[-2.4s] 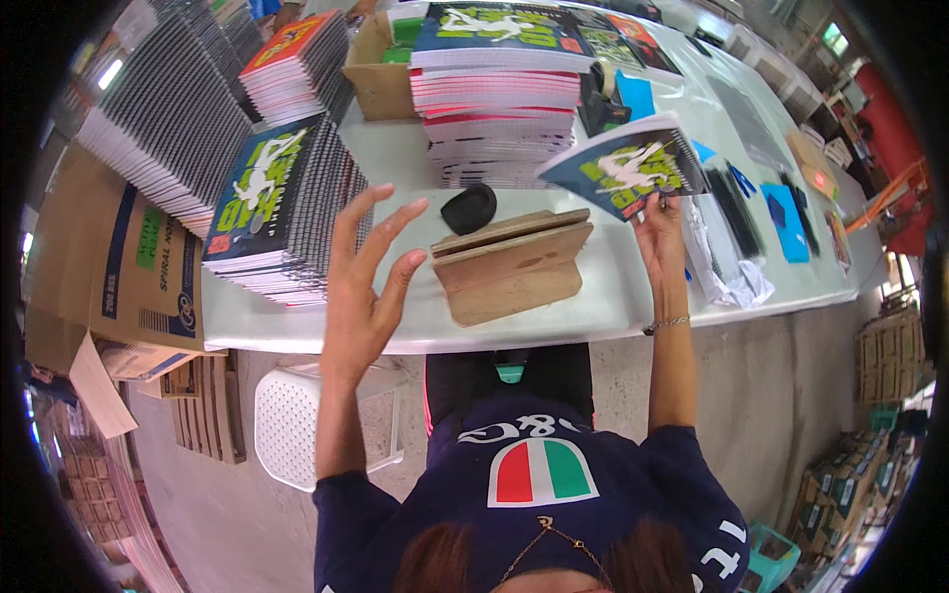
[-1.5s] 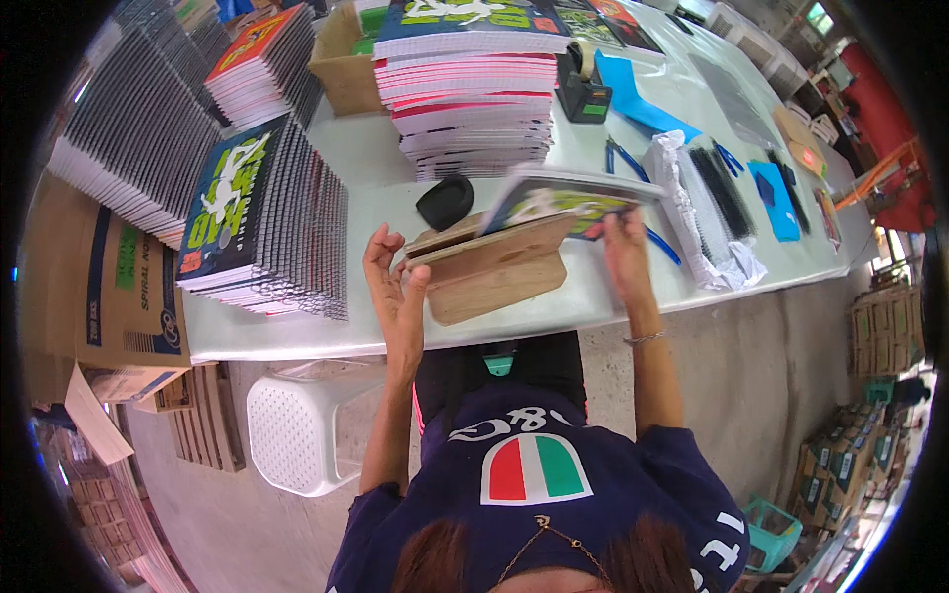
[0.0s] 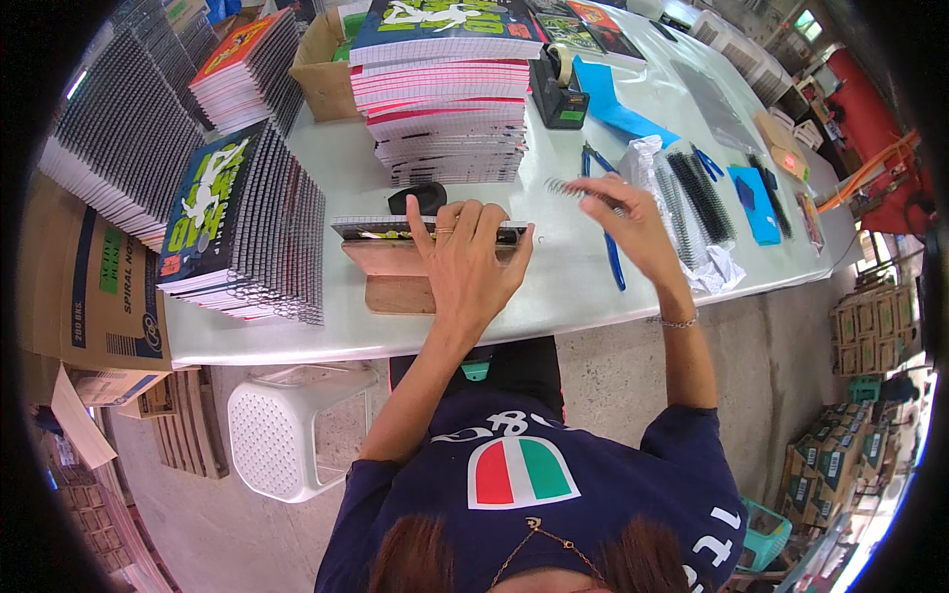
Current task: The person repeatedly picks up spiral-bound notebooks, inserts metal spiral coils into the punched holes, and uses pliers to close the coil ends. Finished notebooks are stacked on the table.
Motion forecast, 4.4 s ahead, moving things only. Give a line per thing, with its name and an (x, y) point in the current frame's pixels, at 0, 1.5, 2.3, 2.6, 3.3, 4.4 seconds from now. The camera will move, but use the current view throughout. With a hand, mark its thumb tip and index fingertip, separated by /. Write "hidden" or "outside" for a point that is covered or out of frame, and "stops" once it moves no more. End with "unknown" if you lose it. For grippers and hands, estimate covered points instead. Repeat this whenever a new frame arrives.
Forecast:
navy notebook with green and white athlete cover: (415, 231) (417, 251) (403, 239) (397, 238) (398, 236) (433, 252)
wooden slotted stand: (415, 273) (412, 279) (400, 277) (394, 277) (394, 278) (423, 285)
black rubber pad: (418, 197) (418, 197) (418, 197) (416, 205) (536, 233) (500, 231)
metal spiral coil: (601, 196) (594, 216) (559, 300) (546, 289) (565, 291) (546, 289)
left hand: (523, 236)/(503, 223) (510, 275)/(516, 248) (516, 286)/(520, 266) (512, 284)/(520, 260) (520, 282)/(516, 260) (480, 280)/(459, 240)
right hand: (584, 205)/(571, 190) (559, 255)/(540, 255) (523, 210)/(511, 213) (420, 230)/(401, 213) (594, 213)/(564, 238) (522, 242)/(541, 234)

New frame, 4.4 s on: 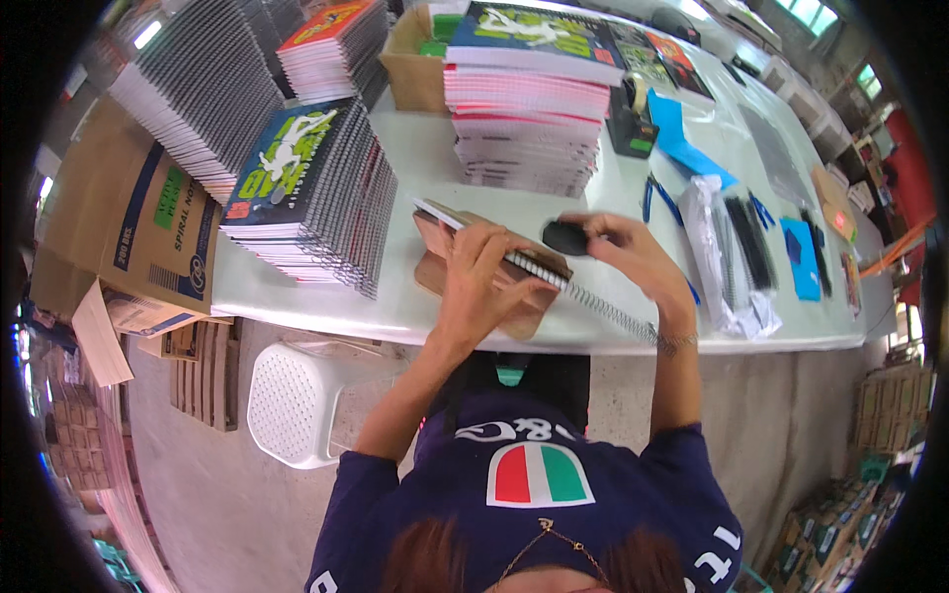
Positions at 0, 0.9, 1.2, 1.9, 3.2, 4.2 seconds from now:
navy notebook with green and white athlete cover: (497, 249) (477, 237) (460, 238) (472, 248) (489, 240) (530, 237)
wooden slotted stand: (482, 279) (485, 284) (481, 298) (485, 289) (485, 281) (523, 277)
black rubber pad: (566, 237) (530, 254) (499, 275) (485, 237) (458, 182) (548, 211)
blue-handled pliers: (690, 288) (690, 288) (690, 288) (690, 288) (690, 288) (543, 275)
metal spiral coil: (596, 302) (571, 293) (562, 298) (537, 272) (503, 238) (538, 226)
left hand: (535, 283)/(523, 242) (518, 280)/(476, 212) (485, 252)/(442, 188) (454, 235)/(432, 186) (435, 213)/(422, 169) (472, 241)/(470, 223)
right hand: (582, 253)/(599, 250) (556, 280)/(565, 261) (519, 286)/(532, 259) (498, 238)/(512, 230) (463, 172)/(485, 189) (553, 298)/(569, 260)

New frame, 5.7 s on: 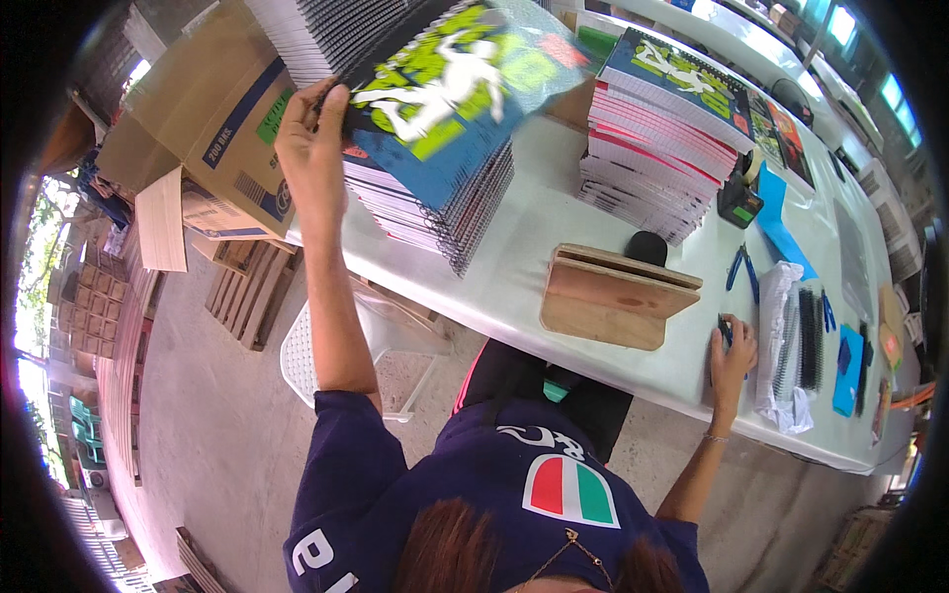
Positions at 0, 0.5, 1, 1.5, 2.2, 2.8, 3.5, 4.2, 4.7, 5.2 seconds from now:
navy notebook with green and white athlete cover: (452, 92) (422, 123) stops
navy notebook with green and white athlete cover: (679, 79) (679, 79) (682, 78) (731, 91) (748, 280) (667, 276) (601, 249) (611, 247) (600, 257) (604, 253)
wooden slotted stand: (614, 296) (614, 296) (614, 296) (614, 296) (614, 296) (614, 296) (593, 285) (573, 275) stops
blue-handled pliers: (725, 332) (732, 352) stops
metal spiral coil: (397, 42) (379, 100) (378, 102) (376, 102) hidden hidden hidden hidden hidden hidden
metal spiral coil: hidden hidden hidden hidden hidden hidden (790, 327) (740, 308) (733, 326) (733, 323)
left hand: (339, 91)/(339, 81) (337, 129)/(333, 136) (320, 129)/(351, 125) (315, 137)/(349, 129) (473, 267)/(486, 246) (571, 269)/(552, 226) (557, 243)/(525, 181) (675, 298)/(668, 274) (657, 318)/(663, 300) (662, 310)/(665, 292)
right hand: (719, 333)/(728, 319) (770, 179)/(766, 170) (740, 101)/(736, 113) (786, 142)/(791, 139) (756, 313)/(774, 297) (699, 308)/(708, 289) (784, 333)/(797, 327) (726, 306)/(721, 292) (690, 324)/(690, 306) (691, 324)/(689, 312)

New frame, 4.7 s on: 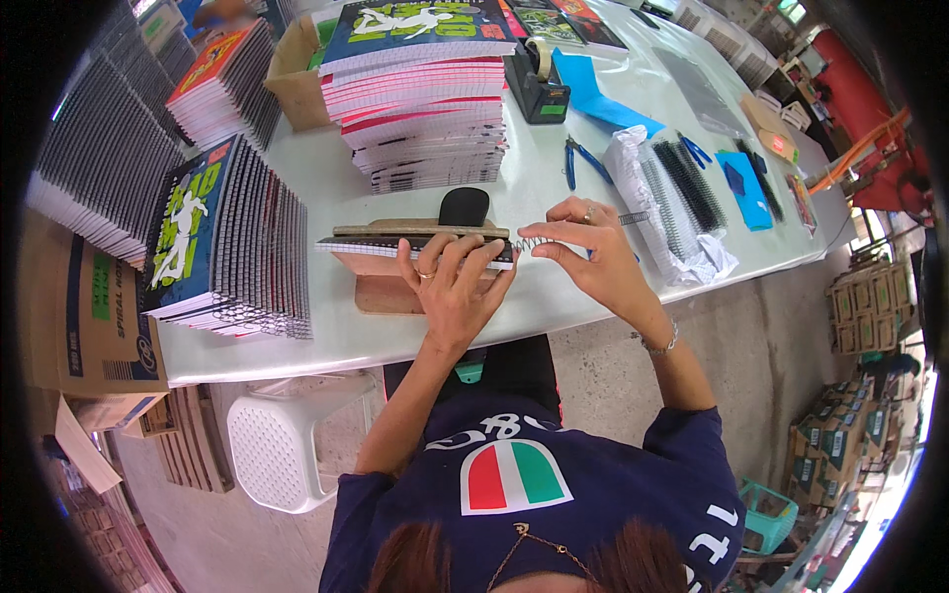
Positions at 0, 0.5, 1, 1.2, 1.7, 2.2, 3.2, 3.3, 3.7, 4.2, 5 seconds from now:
navy notebook with green and white athlete cover: (408, 248) (409, 242) (390, 235) (393, 235) (387, 234) (391, 232) (418, 248) (416, 236) (403, 238) (411, 254) (413, 249)
wooden slotted stand: (403, 276) (401, 276) (394, 277) (395, 275) (394, 277) (394, 276) (415, 287) (413, 278) (404, 273) (406, 283) (426, 280)
black rubber pad: (464, 206) (464, 206) (464, 206) (464, 206) (526, 191) (557, 233) (524, 259) (517, 245) (487, 245) (478, 304) (429, 226)
metal spiral coil: (586, 230) (583, 228) (577, 287) (574, 290) (560, 284) (572, 283) (561, 278) (548, 271) (541, 281) (535, 304) (500, 266)
left hand: (505, 264)/(498, 247) (505, 255)/(495, 238) (502, 272)/(507, 252) (500, 273)/(513, 253) (494, 273)/(510, 252) (507, 274)/(508, 251) (480, 271)/(454, 245) (473, 270)/(452, 243) (462, 279)/(449, 249) (462, 283)/(434, 237) (434, 273)/(384, 224)
right hand: (538, 255)/(528, 237) (538, 255)/(528, 245) (535, 233)/(522, 249) (488, 228)/(470, 202) (524, 192)/(516, 177) (547, 264)/(562, 234) (566, 264)/(539, 252) (575, 292)/(543, 270) (550, 301)/(524, 275) (518, 315)/(508, 282) (466, 266)/(466, 242)

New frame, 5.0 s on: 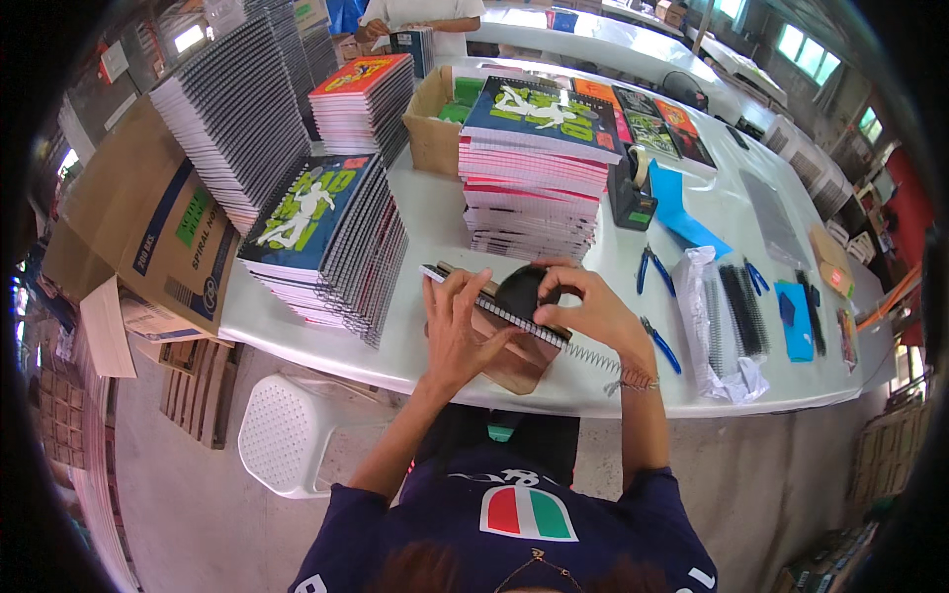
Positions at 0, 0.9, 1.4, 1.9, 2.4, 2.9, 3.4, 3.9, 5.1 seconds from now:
navy notebook with green and white athlete cover: (497, 308) (497, 302) (498, 306) (500, 299) (501, 301) (519, 303) (527, 308) (531, 307) (344, 165)
wooden slotted stand: (497, 338) (496, 337) (494, 339) (494, 336) (497, 336) (515, 341) (523, 347) (535, 342) (535, 336)
black rubber pad: (525, 292) (505, 276) (500, 277) (526, 262) (498, 249) (517, 276) stops
blue-handled pliers: (658, 344) (658, 344) (658, 344) (658, 344) (658, 344) (658, 344) (565, 350) (472, 350) (649, 342)
metal spiral coil: (564, 344) (546, 318) (537, 317) (520, 300) (516, 293) (537, 288) (542, 297) (542, 299) (415, 121)
left hand: (505, 335)/(482, 280) (472, 294)/(448, 255) (456, 282)/(447, 255) (452, 274)/(447, 246) (448, 270)/(445, 238) (465, 287)/(457, 269) (473, 309)/(471, 291) (464, 312)/(471, 295) (254, 47)/(285, 34)
right hand: (537, 335)/(543, 317) (513, 308)/(526, 288) (509, 286)/(525, 271) (509, 272)/(532, 261) (504, 253)/(514, 255) (598, 307)/(622, 281) (566, 364)/(591, 329) (477, 364)/(490, 326) (643, 343)/(654, 327)

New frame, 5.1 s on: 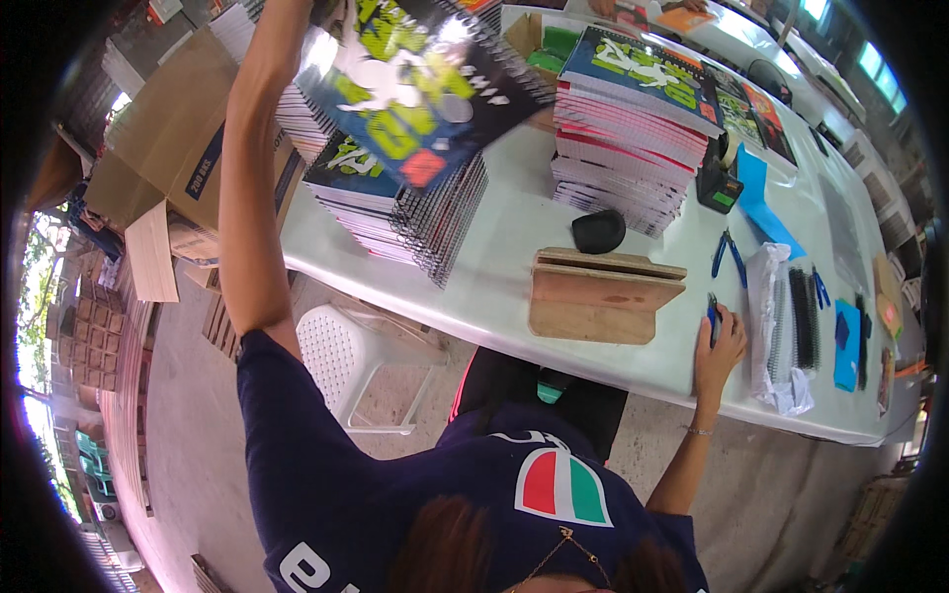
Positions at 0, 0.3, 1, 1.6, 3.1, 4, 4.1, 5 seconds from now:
navy notebook with green and white athlete cover: (423, 86) (357, 117) (385, 138) (381, 141) (379, 133) stops
navy notebook with green and white athlete cover: (642, 71) (642, 71) (637, 66) (721, 96) (572, 258) (571, 248) stops
wooden slotted stand: (602, 295) (602, 295) (602, 295) (602, 295) (557, 290) (537, 283) stops
metal spiral coil: (501, 50) (385, 108) (423, 143) (426, 145) (417, 142) stops
metal spiral coil: hidden hidden hidden hidden (777, 307) (698, 290) (692, 293) (687, 312)
left hand: outside (407, 19)/(422, 12) (375, 142)/(386, 114) (370, 141)/(385, 115) (531, 249)/(490, 187) (653, 291)/(638, 274) (651, 295)/(641, 278) (648, 303)/(649, 281)
right hand: (704, 320)/(717, 305) (709, 315)/(721, 301) (725, 79)/(712, 87) (757, 152)/(759, 142) (773, 307)/(786, 297) (683, 294)/(679, 276) (679, 298)/(675, 280) (672, 316)/(671, 299)

